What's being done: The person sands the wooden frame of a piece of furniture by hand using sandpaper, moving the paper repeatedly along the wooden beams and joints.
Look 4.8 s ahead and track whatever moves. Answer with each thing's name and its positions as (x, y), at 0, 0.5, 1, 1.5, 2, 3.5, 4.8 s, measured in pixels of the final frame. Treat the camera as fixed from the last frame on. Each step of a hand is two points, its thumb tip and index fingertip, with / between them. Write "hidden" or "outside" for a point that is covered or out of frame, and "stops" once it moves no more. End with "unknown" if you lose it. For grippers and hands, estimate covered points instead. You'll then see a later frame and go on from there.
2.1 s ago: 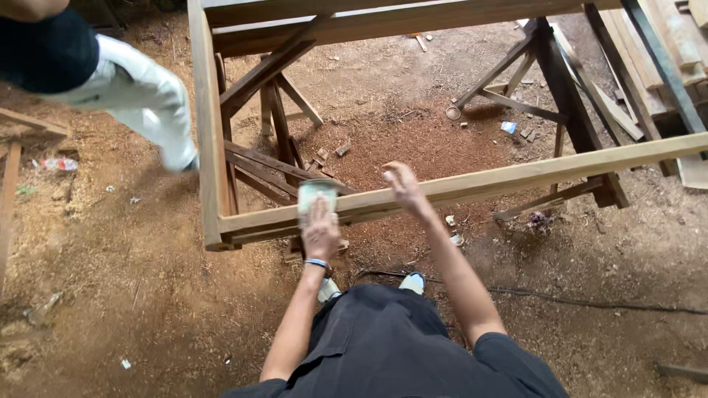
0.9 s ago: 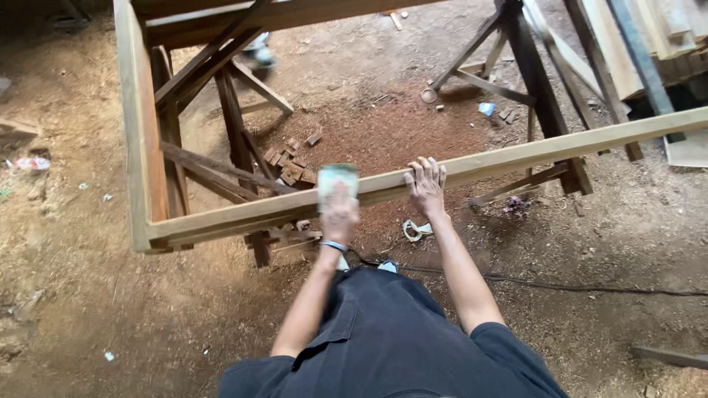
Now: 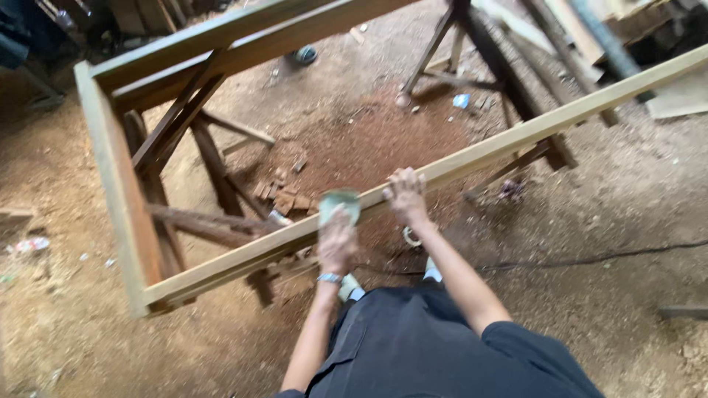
pale green sandpaper sheet: (340, 208) (348, 207) (356, 185) (351, 187) (365, 169) (406, 153) (385, 152)
left hand: (351, 231)/(346, 213) (363, 224)/(351, 206) (375, 194)/(362, 183) (365, 205)/(356, 189) (376, 186)/(369, 169) (423, 169)/(411, 154) (405, 164)/(391, 149)
right hand: (386, 188)/(391, 176) (448, 157)/(444, 152) (490, 138)/(497, 126) (503, 131)/(516, 128) (505, 131)/(520, 130) (507, 129)/(513, 121) (512, 115)/(512, 119)

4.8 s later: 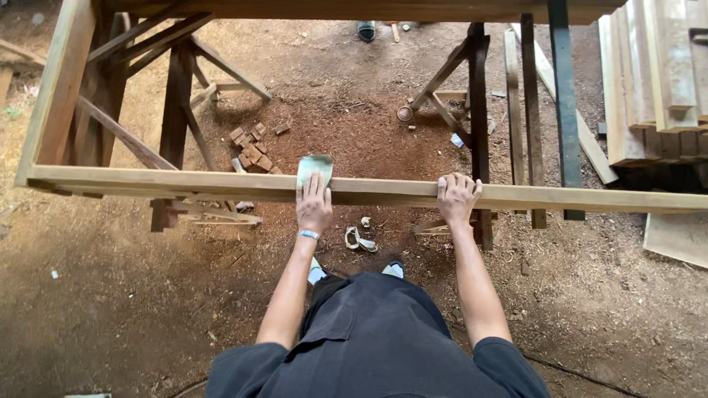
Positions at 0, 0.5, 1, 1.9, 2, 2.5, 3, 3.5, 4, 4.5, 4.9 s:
pale green sandpaper sheet: (315, 174) (347, 165) (362, 180) (349, 178) (355, 179) (386, 174) (383, 178) (404, 177) (435, 163) (447, 165) (424, 189)
left hand: (330, 191)/(322, 172) (354, 187)/(352, 171) (367, 205)/(367, 185) (304, 193)/(302, 163) (308, 194)/(310, 166) (315, 195)/(314, 168) (308, 195)/(307, 169) (311, 193)/(309, 165) (315, 185)/(309, 159) (299, 173)/(298, 156) (311, 192)/(307, 172)
right hand: (443, 178)/(446, 181) (452, 184)/(454, 186) (443, 184)/(446, 185) (337, 205)/(347, 172) (338, 194)/(348, 169) (382, 184)/(374, 167) (375, 194)/(375, 170) (402, 197)/(396, 168) (429, 186)/(427, 157) (438, 185)/(437, 155) (394, 220)/(416, 185)

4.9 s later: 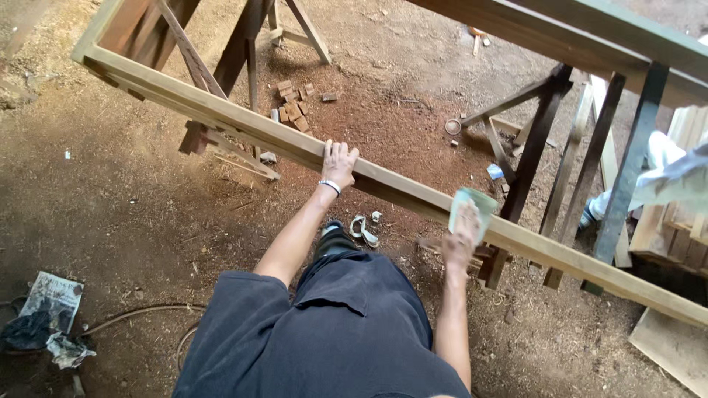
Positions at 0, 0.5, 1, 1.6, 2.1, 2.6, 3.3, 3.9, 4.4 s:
pale green sandpaper sheet: (471, 213) (440, 195) (433, 202) (446, 212) (433, 206) (422, 201) (430, 214) (438, 194) (414, 195)
left hand: (350, 176)/(354, 155) (337, 172)/(344, 150) (335, 181)/(337, 157) (345, 177)/(347, 153) (335, 176)/(345, 147) (339, 181)/(347, 152) (342, 186)/(353, 159) (337, 178)/(343, 150) (337, 180)/(342, 150)
right hand: (427, 232)/(465, 207) (425, 215)/(437, 189) (415, 218)/(430, 191) (432, 218)/(448, 200) (418, 222)/(431, 193) (413, 223)/(420, 190) (417, 231)/(426, 202) (425, 213)/(434, 183) (412, 219)/(404, 185)

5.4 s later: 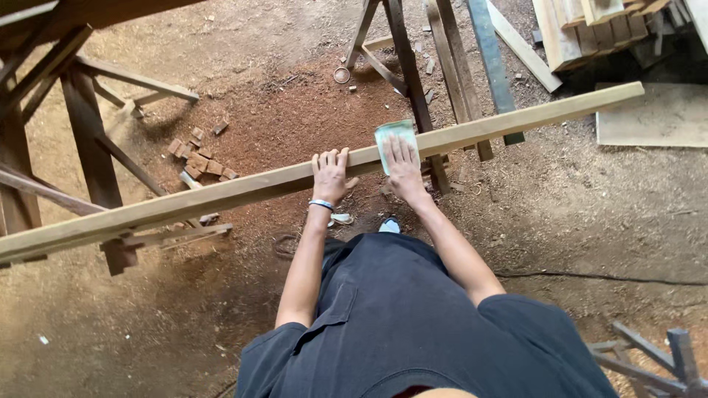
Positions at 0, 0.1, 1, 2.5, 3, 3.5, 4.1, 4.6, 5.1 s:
pale green sandpaper sheet: (396, 145) (399, 145) (401, 134) (491, 100) (470, 113) (435, 128) (419, 127) (418, 131) (502, 121)
left hand: (358, 181)/(345, 147) (354, 178)/(344, 145) (361, 170)/(356, 149) (344, 174)/(337, 150) (339, 177)/(334, 154) (350, 177)/(341, 153) (354, 174)/(345, 154) (347, 179)/(337, 155) (413, 177)/(398, 153)
right hand: (398, 170)/(387, 138) (409, 170)/(390, 141) (403, 153)/(389, 133) (470, 110)/(474, 93) (455, 121)/(452, 108) (425, 144)/(424, 134) (409, 141)/(407, 128) (412, 134)/(416, 140) (492, 128)/(489, 129)

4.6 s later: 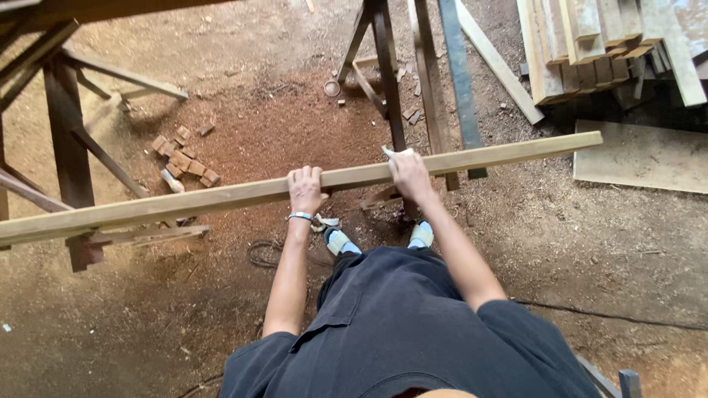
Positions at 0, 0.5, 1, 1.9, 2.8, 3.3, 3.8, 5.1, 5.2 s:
pale green sandpaper sheet: (397, 157) (475, 156) (547, 175) (521, 177) (591, 174) (576, 189) (562, 185) stops
left hand: (327, 194)/(319, 171) (390, 199)/(379, 174) (415, 202)/(407, 180) (413, 200)/(405, 180) (417, 199)/(407, 179) (391, 199)/(390, 180) (435, 215)/(420, 180) (425, 210)/(413, 178) (426, 209)/(413, 176)
right hand: (391, 159)/(395, 165) (465, 162)/(463, 162) (531, 180)/(535, 166) (502, 191)/(510, 172) (566, 169)/(586, 157) (552, 197)/(566, 180) (536, 200)/(546, 179) (574, 174)/(558, 164) (574, 180)/(559, 168)

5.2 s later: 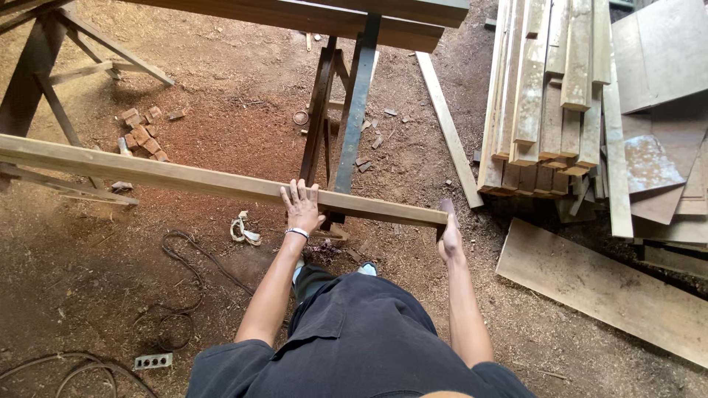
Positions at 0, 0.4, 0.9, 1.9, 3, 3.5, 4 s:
pale green sandpaper sheet: (446, 212) (443, 213) (447, 207) (435, 208) (401, 213) (368, 217) (375, 226)
left hand: (325, 218)/(315, 184) (324, 219)/(313, 186) (324, 218)/(312, 184) (327, 227)/(315, 193) (337, 233)/(327, 205) (396, 245)/(385, 212) (386, 258)/(382, 223)
right hand: (453, 212)/(447, 201) (449, 205)/(443, 204) (426, 209)/(445, 199) (411, 211)/(425, 198) (388, 214)/(385, 209) (369, 256)/(367, 235) (412, 225)/(414, 229)

